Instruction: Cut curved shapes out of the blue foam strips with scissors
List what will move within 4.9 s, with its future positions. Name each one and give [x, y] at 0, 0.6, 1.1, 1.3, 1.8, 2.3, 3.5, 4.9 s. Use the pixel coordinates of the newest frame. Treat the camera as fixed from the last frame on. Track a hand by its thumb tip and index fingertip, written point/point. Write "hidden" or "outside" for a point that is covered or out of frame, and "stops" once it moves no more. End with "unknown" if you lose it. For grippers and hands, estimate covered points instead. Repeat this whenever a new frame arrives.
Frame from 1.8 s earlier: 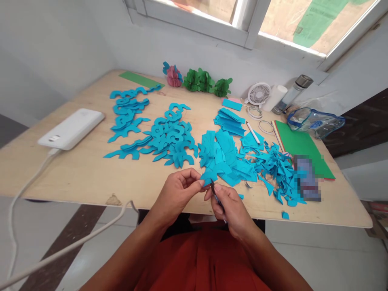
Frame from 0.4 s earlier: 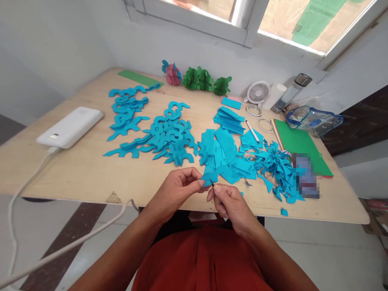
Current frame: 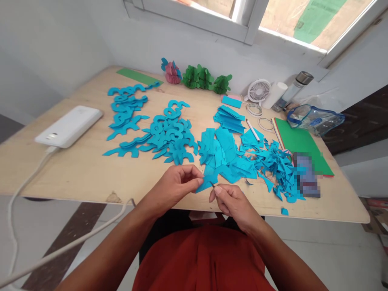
curved blue foam cutout: [210, 175] [210, 173] [211, 168] [212, 167] [213, 167] [212, 167] [212, 170] [212, 171]
left hand: [206, 181]/[203, 187] [208, 181]/[205, 185] [209, 174]/[206, 178] [209, 173]/[207, 178] [212, 174]/[209, 178] [211, 173]/[208, 178] [212, 176]/[208, 182] [210, 176]/[206, 181]
right hand: [215, 186]/[211, 203] [217, 185]/[214, 201] [216, 181]/[209, 195] [217, 180]/[208, 195] [218, 179]/[209, 195] [217, 179]/[210, 195] [216, 182]/[211, 199] [215, 182]/[212, 198]

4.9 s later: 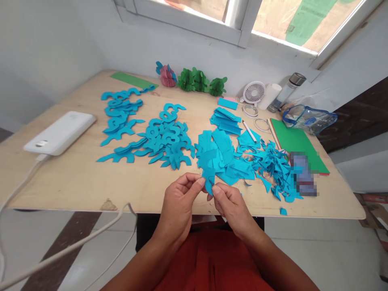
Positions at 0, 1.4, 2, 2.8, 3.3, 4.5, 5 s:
small dark scissors: [214, 195] [213, 191] [212, 192] [214, 187] [222, 185] [242, 185] [262, 181]
curved blue foam cutout: [209, 174] [208, 173] [207, 174] [203, 173] [202, 174] [178, 152] hidden
left hand: [207, 179]/[204, 184] [208, 181]/[205, 186] [207, 184]/[205, 189] [204, 183]/[201, 188] [207, 184]/[203, 190] [190, 164]/[190, 161] [193, 164]/[195, 166]
right hand: [213, 185]/[210, 202] [212, 185]/[208, 202] [211, 186]/[207, 203] [214, 186]/[213, 201] [210, 185]/[211, 191] [233, 183]/[234, 191] [255, 178]/[253, 172]

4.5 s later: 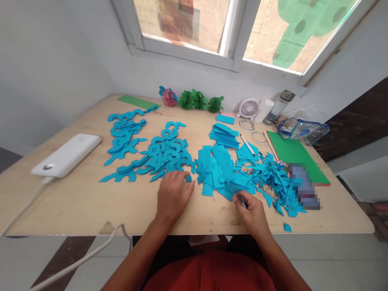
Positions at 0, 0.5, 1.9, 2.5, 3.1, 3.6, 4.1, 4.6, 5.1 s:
small dark scissors: [242, 200] [263, 195] [231, 183] [229, 179] [244, 180] [240, 193] [234, 199] [228, 218] [224, 219]
blue foam strip with traced outline: hidden hidden [216, 182] [214, 189] [207, 191] [221, 197] [217, 210] [196, 189] [198, 191]
rectangular blue foam strip: hidden hidden [217, 173] [218, 176] [229, 182] [246, 174] stops
left hand: [191, 181]/[190, 177] [194, 180]/[195, 182] [207, 187]/[210, 186] [207, 203]/[214, 202] [194, 199]/[197, 192] [207, 223]/[216, 220] [217, 216]/[212, 221] [210, 196]/[203, 196] [215, 197]/[211, 197]
right hand: [234, 199]/[235, 207] [255, 192]/[253, 186] [223, 182]/[219, 187] [220, 182]/[223, 188] [236, 181]/[239, 189] [232, 194]/[230, 202] [222, 200]/[225, 206] [230, 201]/[218, 212] [225, 198]/[221, 219]

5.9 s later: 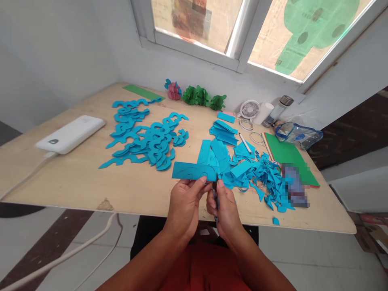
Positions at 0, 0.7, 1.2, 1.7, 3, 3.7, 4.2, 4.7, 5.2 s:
left hand: [210, 177]/[206, 177] [204, 174]/[201, 181] [207, 175]/[201, 180] [210, 176]/[205, 180] [208, 178]/[206, 184] [209, 181]/[205, 185] [209, 182]/[204, 190] stops
right hand: [219, 179]/[215, 204] [216, 179]/[213, 204] [215, 181]/[207, 197] [216, 180]/[210, 198] [216, 184]/[209, 202] [217, 184]/[211, 205] [217, 185]/[206, 204] [217, 186]/[207, 205] [217, 186]/[210, 207]

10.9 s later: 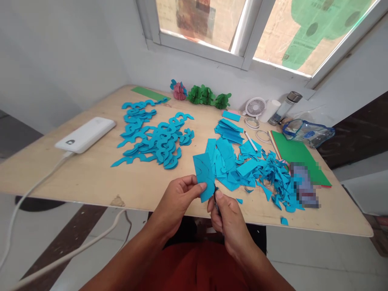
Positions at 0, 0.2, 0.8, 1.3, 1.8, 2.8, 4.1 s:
blue foam strip with traced outline: [204, 175] [206, 177] [208, 178] [208, 177] [207, 178] [211, 179] [210, 183]

